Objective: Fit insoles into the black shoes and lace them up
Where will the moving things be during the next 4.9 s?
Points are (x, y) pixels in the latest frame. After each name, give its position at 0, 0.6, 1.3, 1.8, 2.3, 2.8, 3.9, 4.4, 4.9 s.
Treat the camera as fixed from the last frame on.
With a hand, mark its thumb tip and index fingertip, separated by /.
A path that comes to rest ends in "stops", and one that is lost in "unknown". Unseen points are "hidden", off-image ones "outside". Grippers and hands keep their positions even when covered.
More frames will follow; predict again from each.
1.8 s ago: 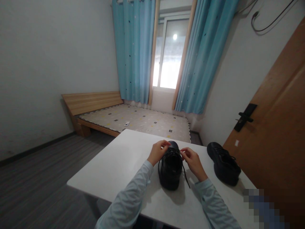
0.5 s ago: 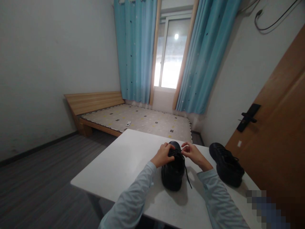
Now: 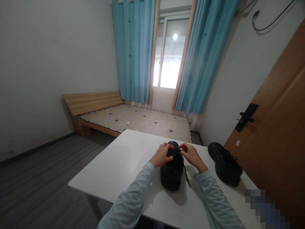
black shoelace: (181, 153) (182, 154) (182, 154) (183, 154) (184, 151) (184, 151) (186, 149) (184, 145) (184, 158)
right hand: (182, 152)/(179, 149) (183, 152)/(182, 154) (183, 150)/(185, 154) (182, 155)/(186, 158) (193, 149)/(194, 150) (193, 144)/(195, 147) (194, 142)/(194, 144) (191, 143)/(192, 146) (183, 150)/(183, 143)

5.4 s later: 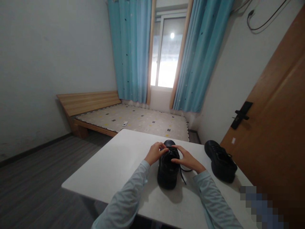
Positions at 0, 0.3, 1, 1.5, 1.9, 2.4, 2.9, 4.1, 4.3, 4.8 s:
black shoelace: (174, 154) (174, 154) (173, 154) (174, 154) (173, 152) (173, 152) (171, 150) (170, 148) stops
left hand: (168, 150)/(166, 150) (167, 150)/(166, 150) (167, 147)/(166, 148) (168, 149)/(166, 150) (167, 146)/(167, 148) (167, 149)/(166, 147) (167, 147)/(164, 145) (166, 144)/(162, 142) (166, 143)/(163, 142) (163, 143)/(163, 143)

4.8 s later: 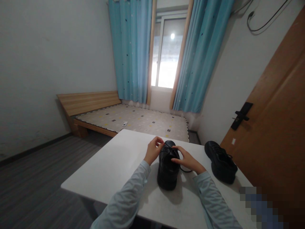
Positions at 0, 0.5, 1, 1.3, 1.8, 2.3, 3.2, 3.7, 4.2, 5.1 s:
black shoelace: (169, 148) (168, 149) (168, 149) (167, 149) (165, 147) (166, 148) (178, 154) stops
left hand: (164, 143)/(163, 143) (165, 150)/(165, 147) (162, 149)/(162, 149) (160, 147)/(159, 148) (157, 143)/(157, 143) (159, 146)/(162, 141) (168, 158)/(169, 148) stops
right hand: (173, 160)/(172, 148) (173, 160)/(172, 148) (172, 159)/(172, 147) (172, 160)/(172, 148) (173, 160)/(172, 148) (178, 149)/(174, 149) (176, 148)/(177, 151) (177, 147)/(178, 149) (177, 152)/(177, 148) (179, 149)/(180, 150)

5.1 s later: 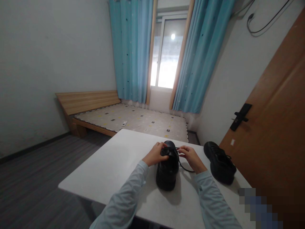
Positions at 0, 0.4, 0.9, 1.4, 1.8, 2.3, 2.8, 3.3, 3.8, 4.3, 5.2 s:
left hand: (167, 158)/(167, 148) (167, 158)/(167, 148) (167, 158)/(168, 148) (167, 158)/(168, 148) (167, 158)/(168, 148) (167, 158)/(167, 148) (167, 158)/(167, 148) (170, 157)/(167, 148) (164, 149)/(165, 149) (164, 149)/(164, 149) (164, 146)/(164, 147)
right hand: (178, 150)/(179, 151) (180, 148)/(182, 147) (187, 145)/(188, 143) (186, 147)/(185, 146) (183, 153)/(184, 155) (186, 153)/(188, 155) (192, 151)/(193, 153) (184, 154)/(179, 148) (175, 157)/(173, 146) stops

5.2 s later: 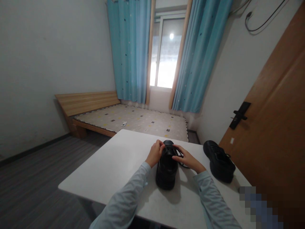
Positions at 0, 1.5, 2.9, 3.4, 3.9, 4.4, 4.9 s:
black shoelace: (175, 154) (170, 148) (168, 148) (168, 148) (167, 148) (165, 148) (164, 146)
left hand: (164, 145)/(163, 147) (161, 147)/(163, 142) (164, 143)/(163, 145) (164, 143)/(162, 145) (162, 146)/(162, 145) (159, 147)/(159, 147) (158, 141)/(158, 142)

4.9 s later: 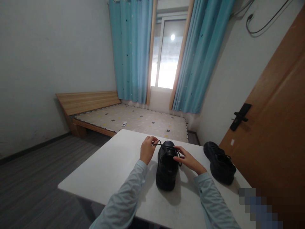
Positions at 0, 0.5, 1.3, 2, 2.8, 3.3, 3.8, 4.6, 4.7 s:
black shoelace: (163, 146) (162, 147) (174, 149) (176, 148) (182, 146) (182, 152) (176, 150) (169, 149) (169, 149)
left hand: (158, 141)/(157, 142) (154, 137)/(155, 137) (158, 147)/(163, 144) (161, 149)/(164, 148) (160, 149)/(163, 149) (161, 149)/(162, 149) stops
right hand: (174, 158)/(173, 148) (177, 149)/(174, 148) (179, 150)/(180, 151) (183, 145)/(184, 147) (200, 142)/(200, 143) (188, 144)/(190, 146) (174, 151)/(173, 144) (170, 155)/(170, 146) (170, 156)/(170, 147)

